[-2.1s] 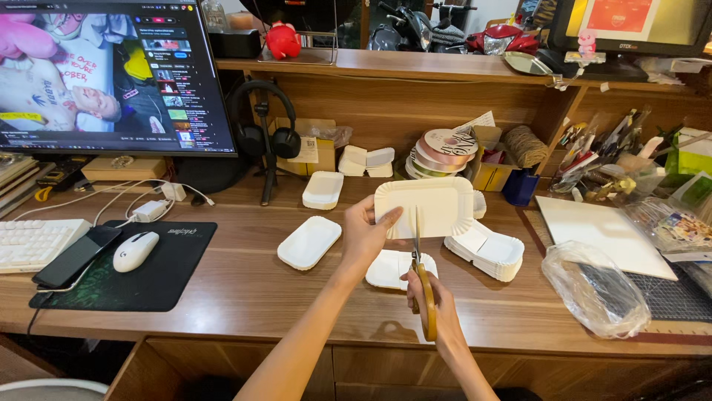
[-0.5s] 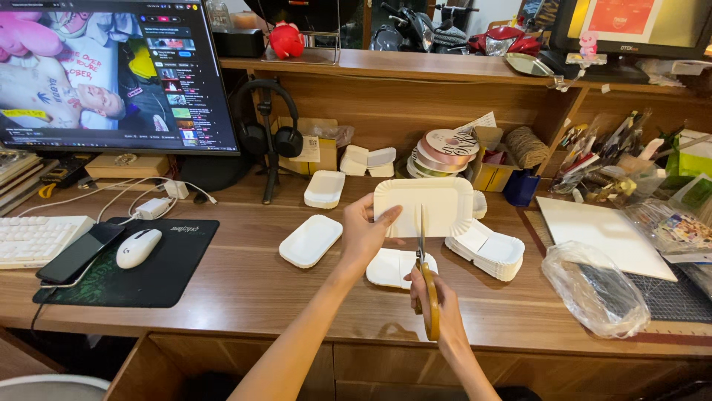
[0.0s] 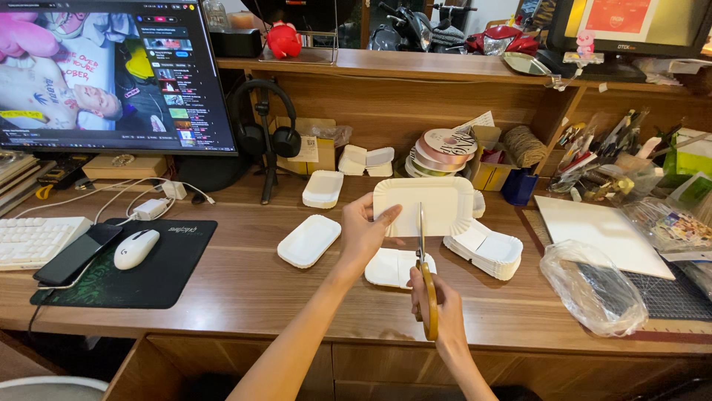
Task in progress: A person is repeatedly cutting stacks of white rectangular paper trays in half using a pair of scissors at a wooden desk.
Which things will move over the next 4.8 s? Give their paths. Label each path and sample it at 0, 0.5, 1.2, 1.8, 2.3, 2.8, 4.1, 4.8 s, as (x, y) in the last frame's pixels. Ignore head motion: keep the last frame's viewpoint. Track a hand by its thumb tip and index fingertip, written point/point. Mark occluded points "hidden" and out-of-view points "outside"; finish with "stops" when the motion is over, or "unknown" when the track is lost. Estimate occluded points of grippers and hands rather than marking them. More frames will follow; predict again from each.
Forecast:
gold-handled scissors: (424, 272) (424, 273) (425, 273) (426, 274) (425, 277) (425, 276) (479, 281) (465, 280)
stack of white paper trays: (423, 206) (421, 206) (423, 219) (424, 229) (424, 232) (424, 238) (405, 268) (407, 269)
left hand: (402, 206)/(400, 201) (405, 219)/(399, 201) (410, 236)/(402, 217) (411, 247)/(404, 228) (411, 250)/(404, 231) (410, 256)/(405, 236) (395, 278)/(371, 245) (397, 285)/(374, 241)
right hand: (413, 268)/(408, 292) (413, 270)/(413, 297) (413, 271)/(411, 297) (413, 272)/(409, 295) (413, 276)/(413, 302) (412, 274)/(412, 301) (485, 298)/(499, 282) (477, 291)/(484, 278)

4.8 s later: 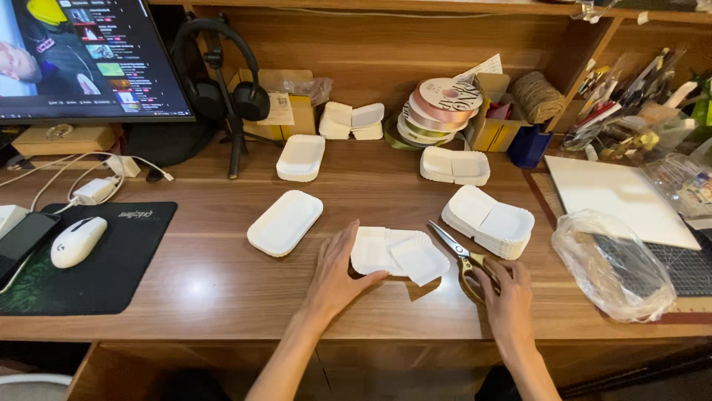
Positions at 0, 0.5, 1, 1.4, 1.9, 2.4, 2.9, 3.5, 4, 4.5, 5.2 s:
left hand: (385, 274)/(358, 222) (384, 277)/(366, 218) (383, 274)/(365, 223) (383, 279)/(366, 220) (383, 279)/(365, 222) (382, 276)/(362, 221) (384, 274)/(366, 219) (383, 280)/(364, 223) (372, 256)/(353, 222) (376, 265)/(364, 229) (381, 274)/(364, 228)
right hand: (478, 273)/(486, 257) (405, 280)/(416, 239) (392, 267)/(407, 229) (395, 268)/(406, 232) (394, 269)/(404, 234) (391, 275)/(403, 233) (394, 279)/(401, 233) (393, 279)/(401, 233) (410, 251)/(419, 237) (416, 249)/(422, 238) (423, 252)/(421, 237)

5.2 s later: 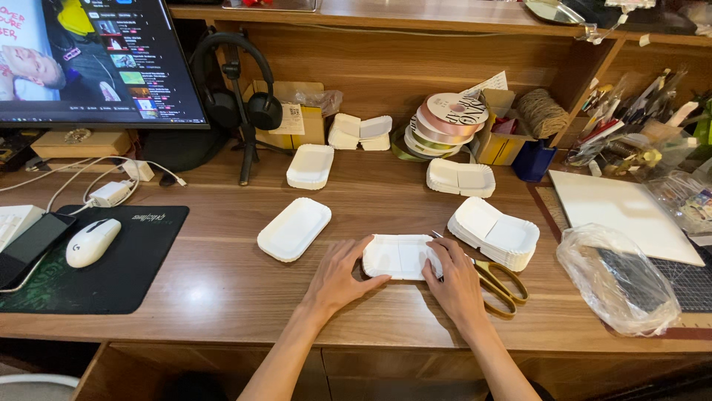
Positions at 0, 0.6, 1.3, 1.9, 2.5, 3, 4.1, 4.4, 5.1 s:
gold-handled scissors: (477, 268) (477, 268) (480, 274) (478, 266) (435, 256) (421, 269) (430, 264) stops
stack of white paper trays: (294, 227) (294, 227) (296, 227) (295, 227) (293, 228) (285, 220) (400, 164) (416, 176) (423, 184)
left hand: (389, 281)/(374, 236) (387, 279)/(369, 233) (306, 248)/(263, 227) (305, 246)/(258, 226) (307, 248)/(258, 224) (299, 242)/(245, 216) (397, 203)/(363, 145) (407, 214)/(381, 151) (412, 218)/(392, 155)
right hand: (430, 261)/(428, 246) (428, 257)/(430, 246) (486, 290)/(498, 279) (492, 290)/(502, 270) (428, 273)/(434, 260) (415, 286)/(412, 280) (422, 276)/(407, 279) (425, 275)/(408, 276) (423, 279)/(407, 282)

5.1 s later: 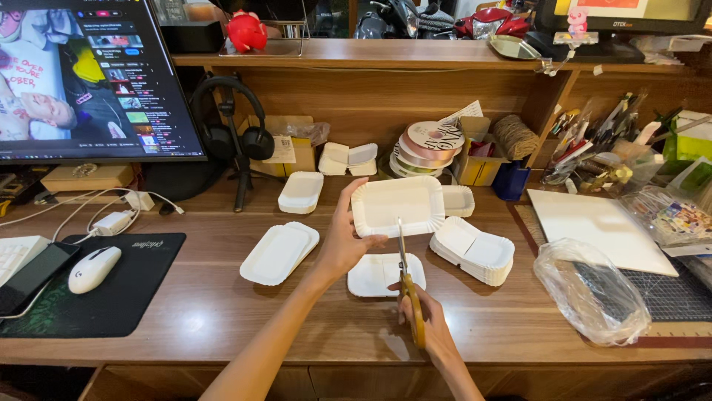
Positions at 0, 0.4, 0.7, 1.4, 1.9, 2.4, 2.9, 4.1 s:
right hand: (402, 296)/(390, 300) (397, 291)/(382, 287) (402, 294)/(382, 288) (402, 294)/(382, 288) (402, 293)/(383, 287) (401, 290)/(387, 293) (398, 291)/(391, 303) (397, 291)/(389, 302)

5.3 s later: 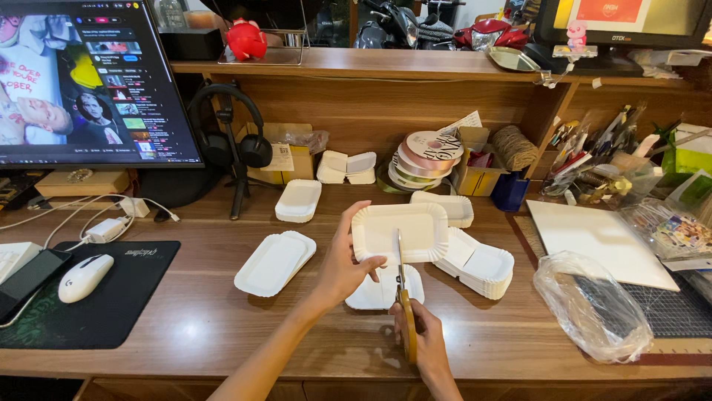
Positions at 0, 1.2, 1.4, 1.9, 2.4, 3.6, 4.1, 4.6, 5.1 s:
gold-handled scissors: (404, 295) (405, 295) (406, 294) (405, 294) (405, 294) (436, 277) (422, 280) (430, 274) (430, 272)
stack of white paper trays: (399, 233) (403, 247) (404, 247) (401, 253) (400, 259) (386, 284) stops
left hand: (384, 259)/(370, 204) (387, 274)/(375, 217) (388, 275)/(375, 217) (387, 280)/(374, 224) (386, 286)/(373, 231) (364, 305)/(352, 264) (364, 306)/(355, 276) (352, 292)/(349, 275) (269, 273)/(248, 256)
right hand: (395, 305)/(391, 318) (396, 302)/(386, 308) (397, 305)/(392, 317) (396, 303)/(389, 313) (395, 301)/(388, 314) (440, 298)/(442, 286) (426, 295)/(431, 281) (432, 290)/(440, 277) (433, 289)/(443, 277)

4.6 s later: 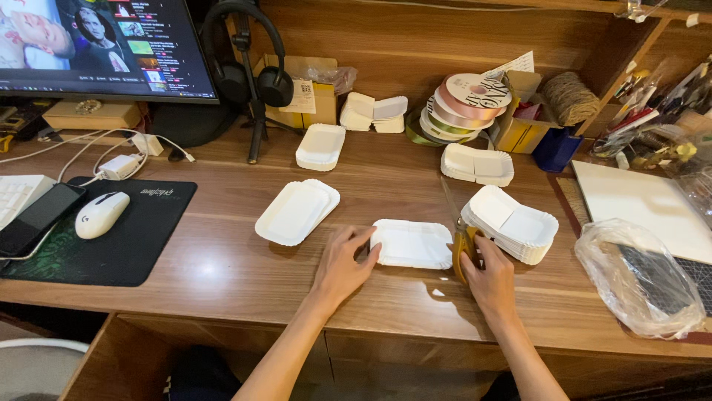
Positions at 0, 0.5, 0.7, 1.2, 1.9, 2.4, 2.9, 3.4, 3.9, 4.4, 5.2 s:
gold-handled scissors: (462, 234) (463, 231) (469, 230) (444, 251) (432, 254) stops
stack of white paper trays: (294, 212) (294, 212) (290, 212) (288, 172) (438, 152) (441, 176) (440, 184) (436, 184) (437, 184) (435, 180) (441, 191)
left hand: (380, 247)/(376, 229) (291, 222)/(269, 203) (275, 223)/(255, 234) (256, 191)/(259, 204) (404, 162)/(389, 132) (405, 178)/(397, 147) (408, 187)/(398, 157) (407, 189)/(394, 154) (408, 189)/(392, 150) (404, 199)/(396, 144) (406, 211)/(402, 153)
right hand: (463, 250)/(472, 237) (465, 249)/(477, 238) (470, 250)/(483, 234) (433, 260)/(419, 261) (422, 259)/(407, 256) (417, 263)/(406, 260) (418, 262)/(405, 260) (419, 261)/(406, 264) (419, 260)/(410, 272) stops

